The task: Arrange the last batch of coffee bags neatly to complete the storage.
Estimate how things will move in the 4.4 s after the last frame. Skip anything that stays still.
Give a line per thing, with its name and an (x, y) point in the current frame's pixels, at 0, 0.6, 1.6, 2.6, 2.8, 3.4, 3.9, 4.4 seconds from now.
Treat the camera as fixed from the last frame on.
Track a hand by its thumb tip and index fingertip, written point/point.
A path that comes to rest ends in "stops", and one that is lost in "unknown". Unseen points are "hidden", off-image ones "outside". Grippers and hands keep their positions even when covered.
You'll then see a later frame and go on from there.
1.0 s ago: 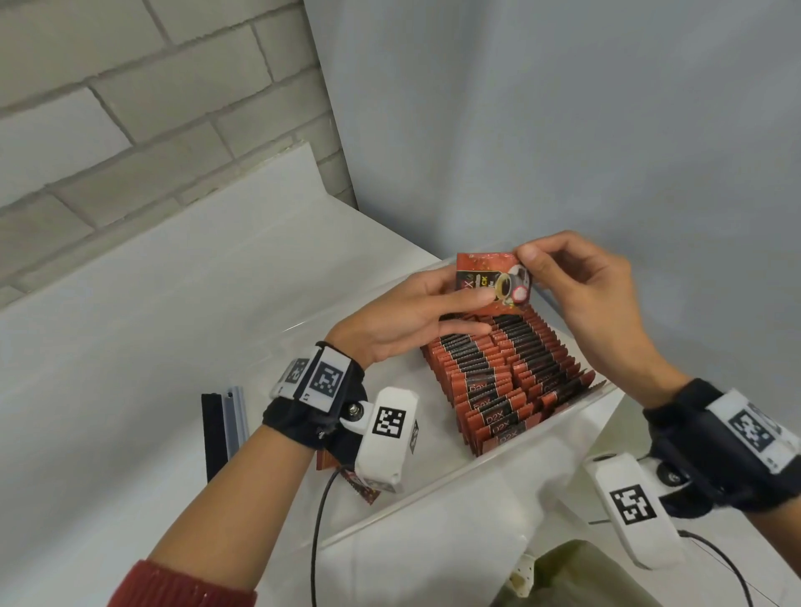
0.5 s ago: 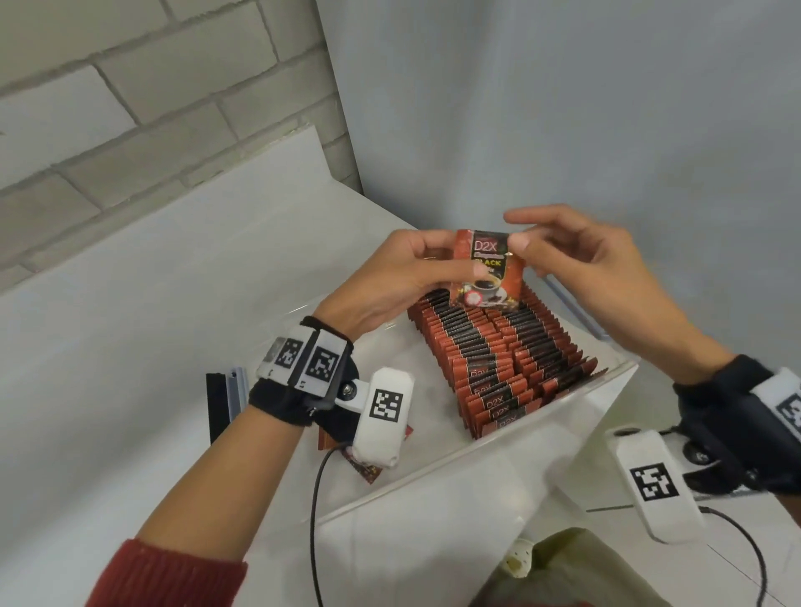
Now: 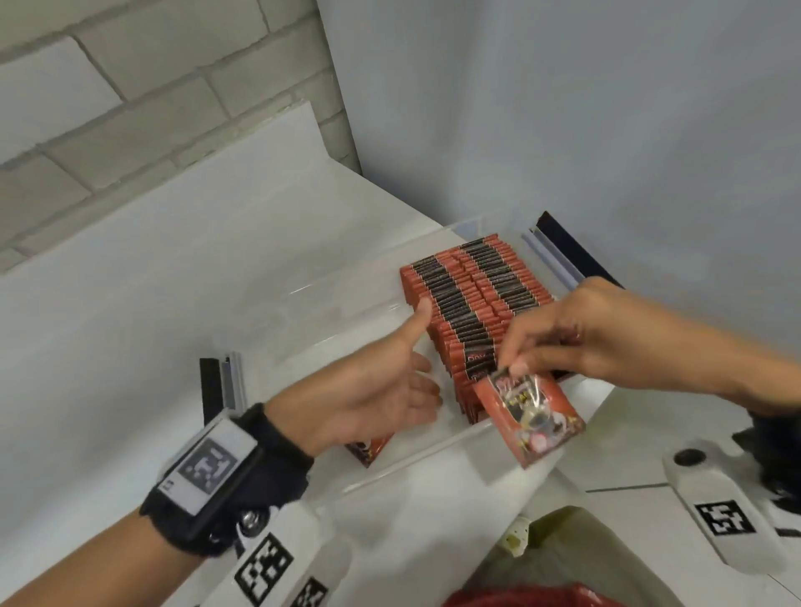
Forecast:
red and black coffee sachet: (529, 415) (497, 406) hidden hidden hidden hidden hidden hidden
red and black coffee sachet: (368, 451) (368, 451) (348, 454) (344, 480) (348, 482) (362, 461) (362, 281) (472, 347)
red and black coffee sachet: hidden hidden (340, 421) (337, 479) (341, 479) (369, 444) (394, 301) (410, 354)
left hand: (436, 295)/(434, 366) (447, 302)/(479, 379) (345, 422)/(359, 384) (323, 458)/(369, 424) (320, 444)/(374, 410) (333, 357)/(344, 335) (373, 301)/(405, 296) (417, 298)/(454, 307)
right hand: (514, 368)/(500, 372) (512, 402)/(503, 405) (365, 453)/(351, 382) (346, 469)/(353, 450) (343, 464)/(356, 470) (367, 438)/(357, 441) (402, 292)/(405, 270) (479, 344)/(485, 332)

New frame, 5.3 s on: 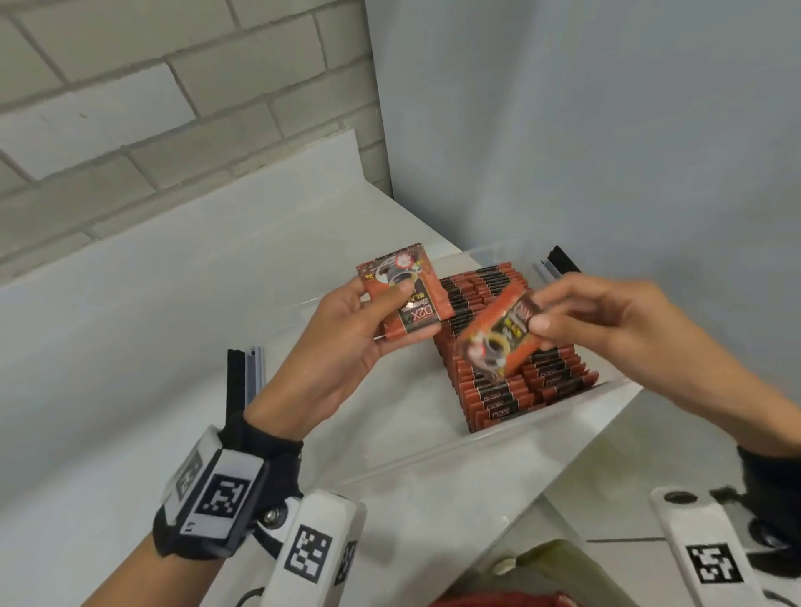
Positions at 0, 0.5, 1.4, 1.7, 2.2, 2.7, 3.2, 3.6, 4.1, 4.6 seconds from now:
red and black coffee sachet: (502, 332) (503, 415) hidden hidden hidden hidden hidden hidden hidden hidden
red and black coffee sachet: (404, 292) (413, 303) (438, 302) (474, 358) (514, 412) hidden hidden hidden hidden hidden
left hand: (411, 282)/(421, 272) (413, 290)/(427, 293) (437, 315)/(434, 307) (391, 295)/(425, 345) (452, 317)/(477, 386) (459, 332)/(490, 380) (459, 330)/(496, 388) (466, 326)/(505, 396) (457, 313)/(498, 376) (464, 333)/(496, 428)
right hand: (537, 328)/(523, 321) (510, 406)/(495, 409) (473, 297)/(461, 286) (507, 346)/(497, 341) (527, 404)/(507, 409) (493, 370)/(454, 348) (520, 403)/(471, 396) (519, 389)/(484, 419) (533, 420)/(479, 339) (565, 428)/(545, 422)

